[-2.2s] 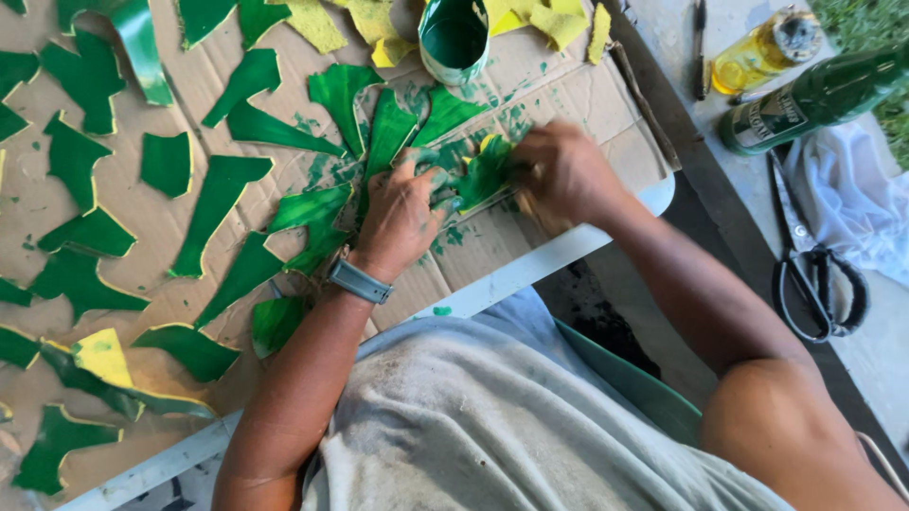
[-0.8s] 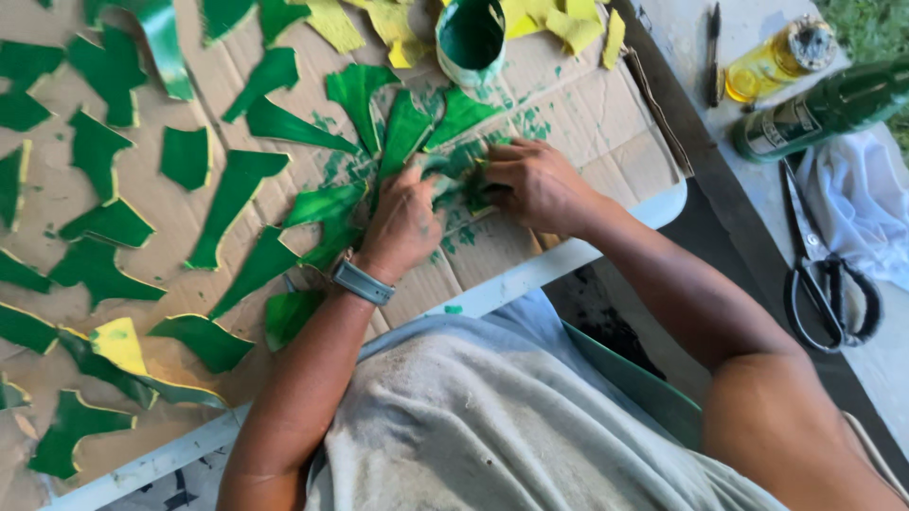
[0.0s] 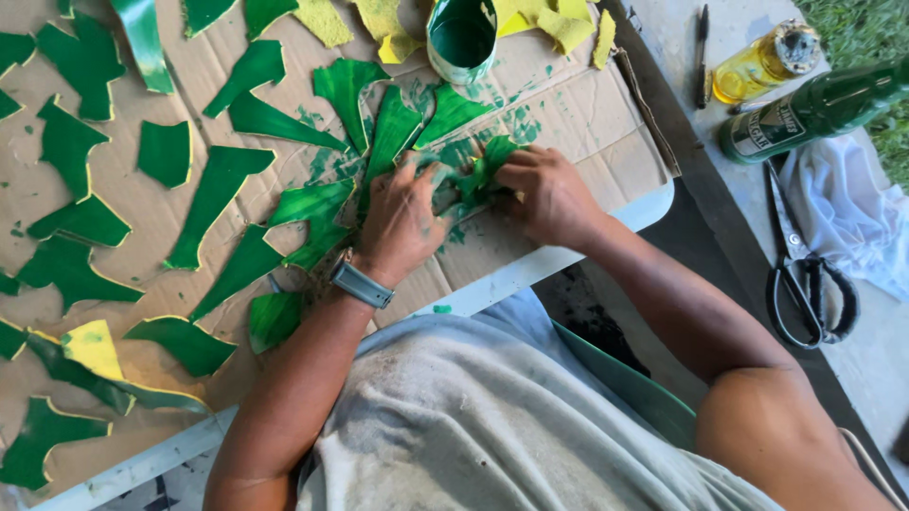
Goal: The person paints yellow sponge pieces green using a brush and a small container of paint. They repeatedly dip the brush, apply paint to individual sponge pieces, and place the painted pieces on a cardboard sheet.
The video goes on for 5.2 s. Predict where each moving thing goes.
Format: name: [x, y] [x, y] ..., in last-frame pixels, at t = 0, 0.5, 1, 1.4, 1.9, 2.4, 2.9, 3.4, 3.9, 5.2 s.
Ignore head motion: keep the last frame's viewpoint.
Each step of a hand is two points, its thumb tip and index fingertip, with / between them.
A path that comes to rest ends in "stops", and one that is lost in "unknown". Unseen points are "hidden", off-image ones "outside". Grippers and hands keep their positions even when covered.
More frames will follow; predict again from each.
paint-soaked green dauber wad: [498, 185] [487, 179] [481, 187] [507, 154] [542, 127] [525, 151] [513, 156] [512, 175] [512, 181] [518, 221]
flared sponge piece, green with a yellow end: [483, 170] [470, 179] [459, 167] [472, 168] [513, 164] [515, 170] [513, 173] [508, 175] stops
left hand: [446, 218]/[442, 168] [447, 217]/[446, 178] [462, 215]/[447, 181] [465, 226]/[466, 176] [489, 210]/[492, 190] [479, 189]/[482, 161] [486, 152]/[494, 140] [478, 195]/[489, 164] [478, 193]/[484, 170] [478, 196]/[473, 159]
right hand: [522, 202]/[515, 184] [495, 179]/[496, 170] [487, 208]/[488, 191] [507, 162]/[510, 155] [544, 121]/[543, 117] [541, 163]/[528, 142] [530, 179]/[517, 164] [527, 193]/[511, 174] [525, 190]/[511, 175] [522, 234]/[513, 222]

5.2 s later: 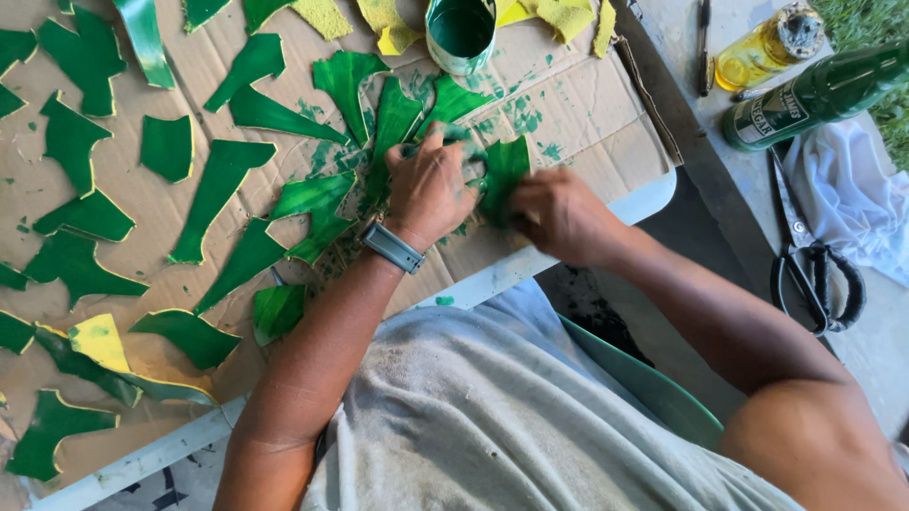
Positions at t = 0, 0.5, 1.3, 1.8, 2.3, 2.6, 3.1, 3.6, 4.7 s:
paint-soaked green dauber wad: [511, 213] [505, 172] [516, 136] [515, 139] [529, 183] [498, 160] [561, 104] [564, 106] [574, 123]
flared sponge piece, green with a yellow end: [501, 173] [494, 174] [500, 177] [498, 177] [501, 176] [493, 180] [487, 190] [495, 193] [157, 47]
left hand: [472, 188]/[466, 150] [462, 187]/[468, 143] [467, 190]/[474, 161] [471, 192]/[472, 164] [466, 191]/[475, 162] [453, 182]/[459, 142] [459, 196]/[468, 185] [455, 179]/[461, 168] [94, 68]/[93, 60]
right hand: [515, 226]/[505, 214] [509, 174]/[506, 163] [521, 142]/[516, 131] [521, 155]/[516, 142] [535, 198]/[531, 182] [499, 170]/[500, 158] [562, 114]/[566, 98] [565, 112]/[569, 102] [588, 117]/[583, 122]

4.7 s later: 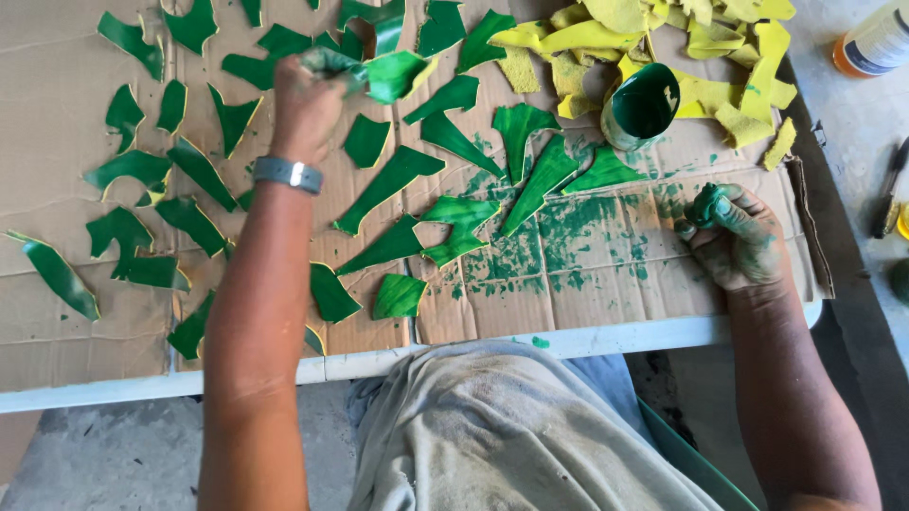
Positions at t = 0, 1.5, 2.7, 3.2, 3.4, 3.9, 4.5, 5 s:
paint-soaked green dauber wad: [706, 207] [692, 212] [694, 215] [687, 223] [691, 217] [687, 216] [813, 165] outside
flared sponge piece, green with a yellow end: [393, 75] [426, 86] stops
large two-lobed yellow sponge piece: hidden outside hidden outside [754, 8] stops
triangular sponge piece: hidden hidden hidden hidden hidden hidden [727, 158] [734, 199]
left hand: [355, 80]/[357, 75] [637, 25]/[630, 18] unknown
right hand: [723, 205]/[716, 208] [703, 213]/[694, 206] [702, 215]/[696, 207] [696, 222]/[688, 214] [700, 219]/[693, 212] [692, 218]/[685, 209] [827, 156]/[822, 147] outside

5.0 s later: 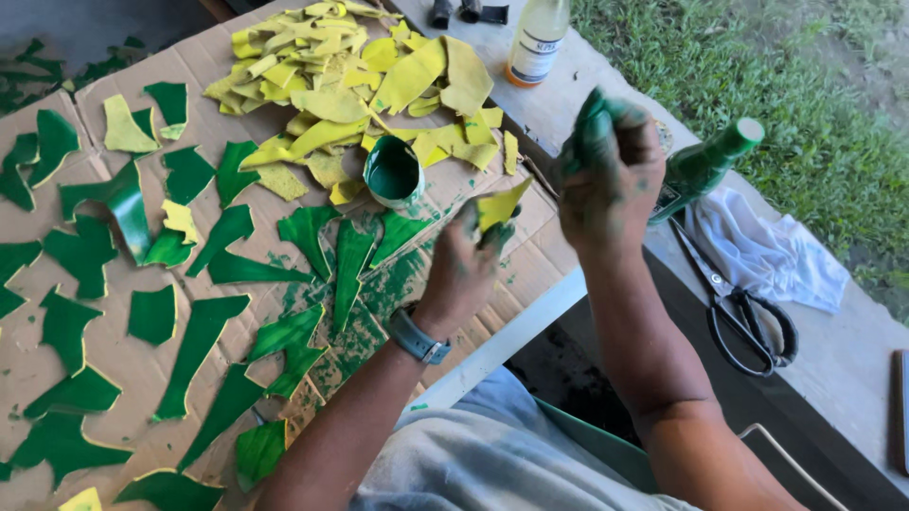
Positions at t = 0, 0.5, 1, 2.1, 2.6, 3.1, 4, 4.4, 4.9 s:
paint-soaked green dauber wad: [589, 125] [563, 130] [531, 172] [662, 86] [657, 135] [560, 193] [471, 246] [481, 245] [493, 244]
triangular sponge piece: [500, 207] [520, 240] [512, 248] [598, 201] [706, 427] [430, 232] [457, 260] [460, 257] [463, 251]
left hand: [515, 232]/[514, 209] [517, 230]/[523, 240] [540, 267]/[533, 262] [517, 293]/[518, 286] [543, 352]/[554, 313] [432, 310]/[429, 287] [422, 304]/[430, 280] [427, 300]/[430, 275] [429, 304]/[439, 276]
right hand: [572, 131]/[578, 126] [567, 132]/[568, 127] [540, 172]/[538, 163] [670, 92]/[658, 79] [650, 132]/[645, 115] [397, 145]/[403, 148] [469, 265]/[462, 259] [483, 242]/[479, 239] [507, 243]/[500, 235]

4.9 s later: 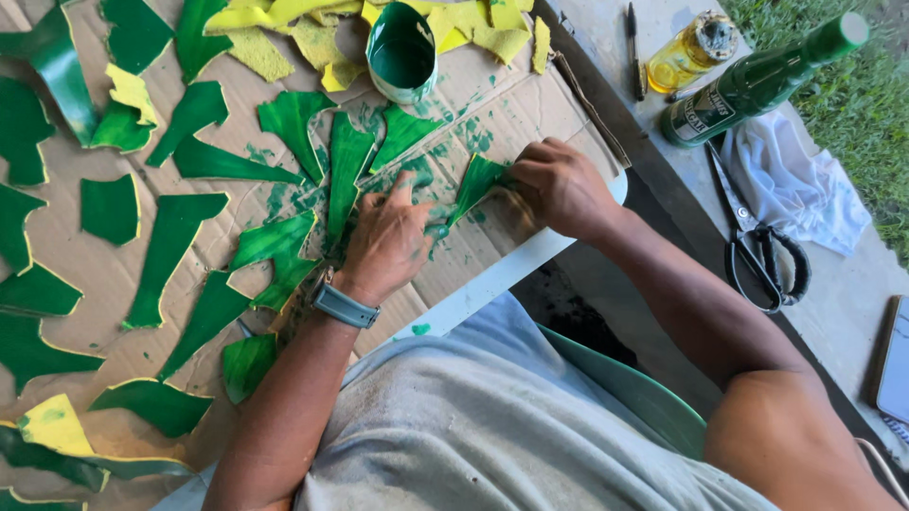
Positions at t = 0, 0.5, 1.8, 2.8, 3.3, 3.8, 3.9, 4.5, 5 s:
paint-soaked green dauber wad: [508, 179] [474, 179] hidden [508, 158] [541, 155] [546, 97] [556, 112] [565, 117] [553, 128]
left hand: [429, 241]/[443, 210] [429, 238]/[440, 213] [426, 232]/[421, 170] [430, 236]/[416, 173] [436, 238]/[416, 177] [442, 258]/[438, 204] [494, 336]/[496, 277] [610, 413]/[633, 371] [445, 239]/[459, 187]
right hand: [525, 179]/[519, 169] [485, 172]/[484, 166] [483, 208]/[477, 201] [487, 189]/[483, 182] [544, 171]/[538, 162] [555, 120]/[552, 100] [563, 125]/[560, 108] [576, 136]/[575, 127] [557, 136]/[563, 126]

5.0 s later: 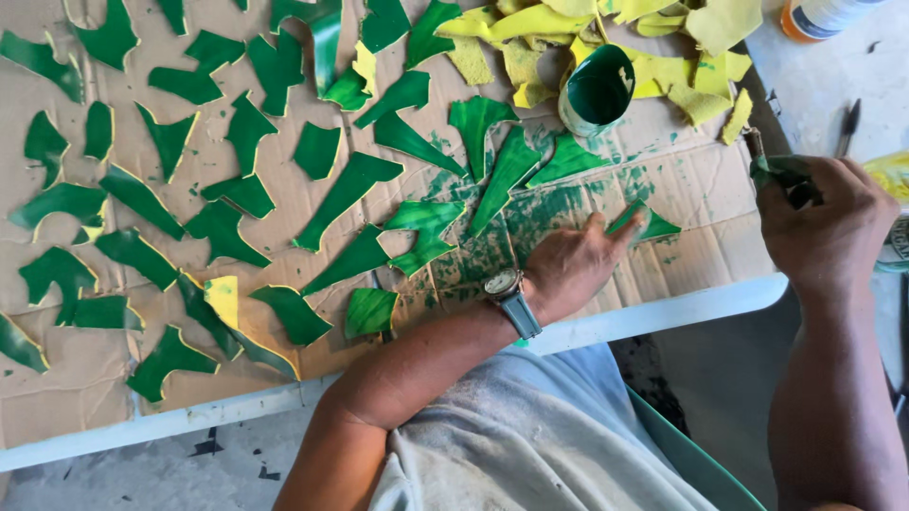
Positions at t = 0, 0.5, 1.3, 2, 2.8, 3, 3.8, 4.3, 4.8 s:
paint-soaked green dauber wad: [770, 173] [770, 176] [747, 192] [709, 175] [712, 174] [722, 172] [765, 143] [719, 149] [674, 149]
triangular sponge piece: [646, 223] [618, 204] [516, 93] [522, 62] stops
notched yellow sponge piece: hidden hidden hidden hidden outside outside [658, 213] [656, 261] [673, 257]
left hand: [603, 251]/[639, 205] [571, 218]/[578, 179] [501, 99]/[486, 52] outside outside outside [646, 210]/[655, 166] [646, 275]/[659, 230] [650, 292]/[672, 242]
right hand: [771, 182]/[783, 173] [763, 182]/[782, 181] [741, 203]/[756, 180] [712, 190]/[717, 174] [714, 186]/[719, 169] [724, 181]/[732, 166] [761, 144]/[770, 136] [720, 149]/[726, 133] [684, 147]/[688, 126]

